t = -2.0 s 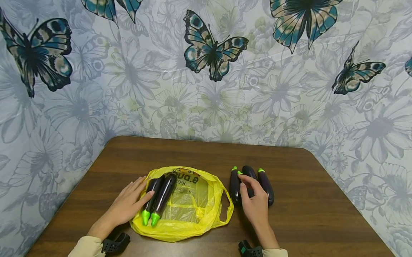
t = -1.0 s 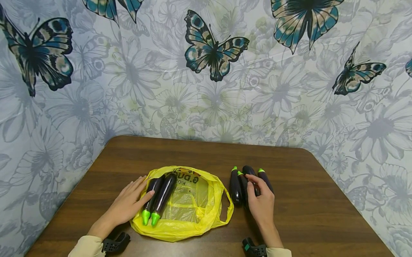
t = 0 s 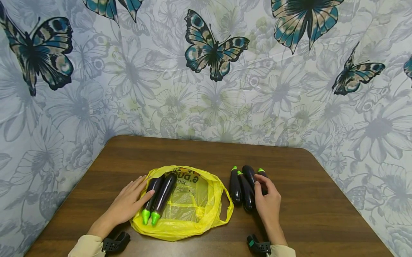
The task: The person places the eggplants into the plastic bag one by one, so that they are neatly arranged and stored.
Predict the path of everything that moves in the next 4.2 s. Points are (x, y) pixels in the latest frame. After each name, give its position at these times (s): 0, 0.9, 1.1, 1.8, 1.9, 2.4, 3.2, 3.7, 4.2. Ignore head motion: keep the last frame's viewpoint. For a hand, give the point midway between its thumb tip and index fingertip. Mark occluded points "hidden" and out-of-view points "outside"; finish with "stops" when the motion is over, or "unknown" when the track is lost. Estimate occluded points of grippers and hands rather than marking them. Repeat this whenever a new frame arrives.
right hand: (257, 180) (264, 182) stops

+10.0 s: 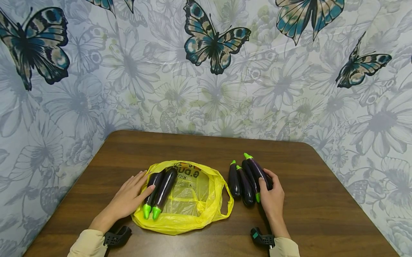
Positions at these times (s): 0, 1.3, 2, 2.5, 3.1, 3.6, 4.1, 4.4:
dark purple eggplant with green stem: (259, 171) (251, 171) (243, 172) (238, 174) (235, 176) (231, 177) (226, 180) (221, 182)
right hand: (264, 175) (257, 173) (249, 175) (243, 177) (240, 178) (234, 180) (227, 183) (223, 186)

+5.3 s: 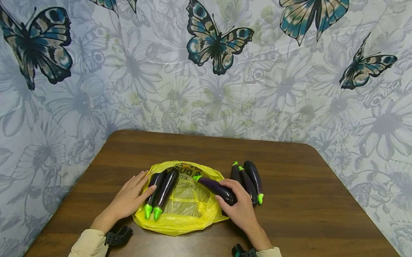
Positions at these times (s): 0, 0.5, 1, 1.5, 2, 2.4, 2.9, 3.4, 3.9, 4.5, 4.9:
dark purple eggplant with green stem: (216, 189) (215, 189) (215, 189) (213, 189) (212, 189) (214, 189) (212, 189) (209, 189) (208, 188) (208, 187) (206, 185)
right hand: (217, 192) (216, 193) (216, 192) (214, 192) (213, 192) (214, 193) (212, 193) (211, 194) (213, 194) (209, 195) (207, 195)

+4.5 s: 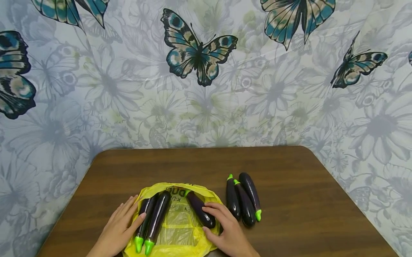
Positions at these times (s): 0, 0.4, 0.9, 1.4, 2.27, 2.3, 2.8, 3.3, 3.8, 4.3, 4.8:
dark purple eggplant with green stem: (200, 210) (198, 208) (198, 208) (197, 208) (191, 213) (190, 213) (183, 217) (176, 220) stops
right hand: (202, 219) (199, 220) (199, 220) (198, 220) (191, 228) (190, 228) (182, 234) (178, 238) (180, 237) stops

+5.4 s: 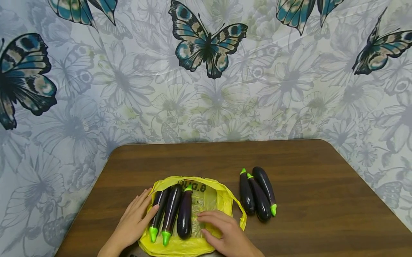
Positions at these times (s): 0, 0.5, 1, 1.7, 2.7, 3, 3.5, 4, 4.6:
right hand: (199, 228) (203, 225) (208, 221) (218, 214) (241, 200) (246, 198) (252, 195) (258, 191) (263, 189)

